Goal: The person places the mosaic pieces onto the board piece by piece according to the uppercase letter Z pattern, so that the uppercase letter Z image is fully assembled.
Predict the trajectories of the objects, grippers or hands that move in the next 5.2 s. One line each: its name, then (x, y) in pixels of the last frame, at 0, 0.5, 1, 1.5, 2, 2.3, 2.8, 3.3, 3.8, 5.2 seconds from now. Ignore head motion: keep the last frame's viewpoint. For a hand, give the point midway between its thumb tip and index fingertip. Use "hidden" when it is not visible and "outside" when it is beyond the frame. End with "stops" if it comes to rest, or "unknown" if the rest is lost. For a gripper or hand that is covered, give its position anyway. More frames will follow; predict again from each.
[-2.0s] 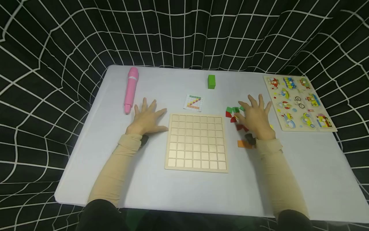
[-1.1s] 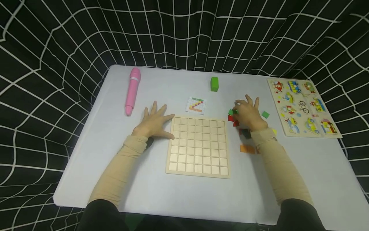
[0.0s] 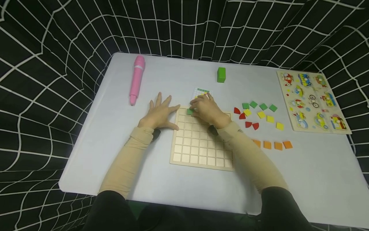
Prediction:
green square tile: (246, 106) (246, 105) (246, 105) (246, 105) (216, 106) (197, 113) stops
green square tile: (254, 104) (254, 104) (254, 104) (254, 104) (254, 104) (254, 104) (254, 104) (254, 104) (254, 105) (204, 114)
right hand: (195, 113) (240, 101) (252, 106) (251, 107) (222, 107) (202, 115) (202, 116) (229, 104) (258, 107) (208, 117)

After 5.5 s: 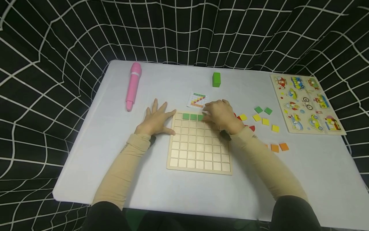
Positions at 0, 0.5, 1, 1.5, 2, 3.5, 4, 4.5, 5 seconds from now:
green square tile: (258, 110) (258, 109) (257, 109) (252, 108) (221, 114) (208, 118) stops
green square tile: (268, 111) (268, 111) (268, 111) (268, 111) (268, 111) hidden (267, 111) (248, 109) (218, 117)
right hand: (208, 115) (248, 107) (262, 112) (257, 109) (226, 115) (265, 108) (272, 112) (253, 111) (222, 119)

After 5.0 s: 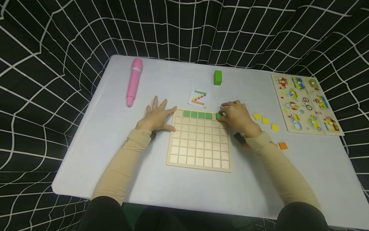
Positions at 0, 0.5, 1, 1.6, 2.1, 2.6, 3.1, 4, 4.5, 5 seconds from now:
red quarter-circle tile: (244, 126) (244, 126) (244, 126) (244, 126) (244, 126) (244, 124) (242, 124) (216, 122) stops
right hand: (223, 117) (221, 117) (243, 113) (251, 116) (238, 114) (247, 126) (245, 126) (220, 124) (234, 116) (249, 117)

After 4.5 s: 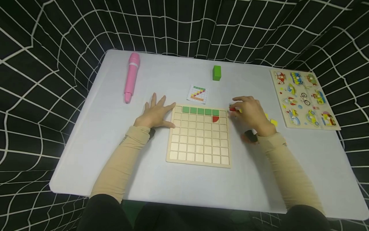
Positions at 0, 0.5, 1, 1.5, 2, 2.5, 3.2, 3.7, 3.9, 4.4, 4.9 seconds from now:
yellow square tile: hidden (243, 112) (243, 112) (223, 114) (208, 118) stops
red quarter-circle tile: (251, 123) (251, 123) (251, 123) (251, 123) (251, 123) (251, 123) (251, 123) (251, 123) (250, 123) (251, 119) (241, 113)
right hand: (234, 112) (249, 113) (249, 114) (229, 115) (214, 120) (217, 119) (252, 122) (255, 126) (254, 126) (255, 120) (246, 113)

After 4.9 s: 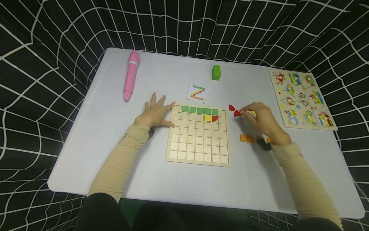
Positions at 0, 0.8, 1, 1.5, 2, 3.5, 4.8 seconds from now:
red quarter-circle tile: (240, 112) (214, 116) (208, 120) (207, 124) stops
yellow square tile: (263, 116) (263, 116) (263, 116) (263, 116) (263, 116) (260, 115) (200, 123)
right hand: (245, 112) (221, 113) (216, 119) (216, 122) (218, 121) (264, 116) (203, 125)

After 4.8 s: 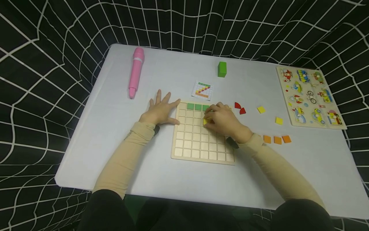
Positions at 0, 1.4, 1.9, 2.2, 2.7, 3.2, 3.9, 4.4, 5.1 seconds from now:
red quarter-circle tile: (238, 105) (238, 105) (238, 105) (238, 105) (237, 106) (237, 104) (214, 119) (205, 129) (205, 130)
right hand: (209, 123) (260, 116) (256, 114) (246, 108) (241, 107) (244, 103) (220, 117) (211, 128) (209, 130)

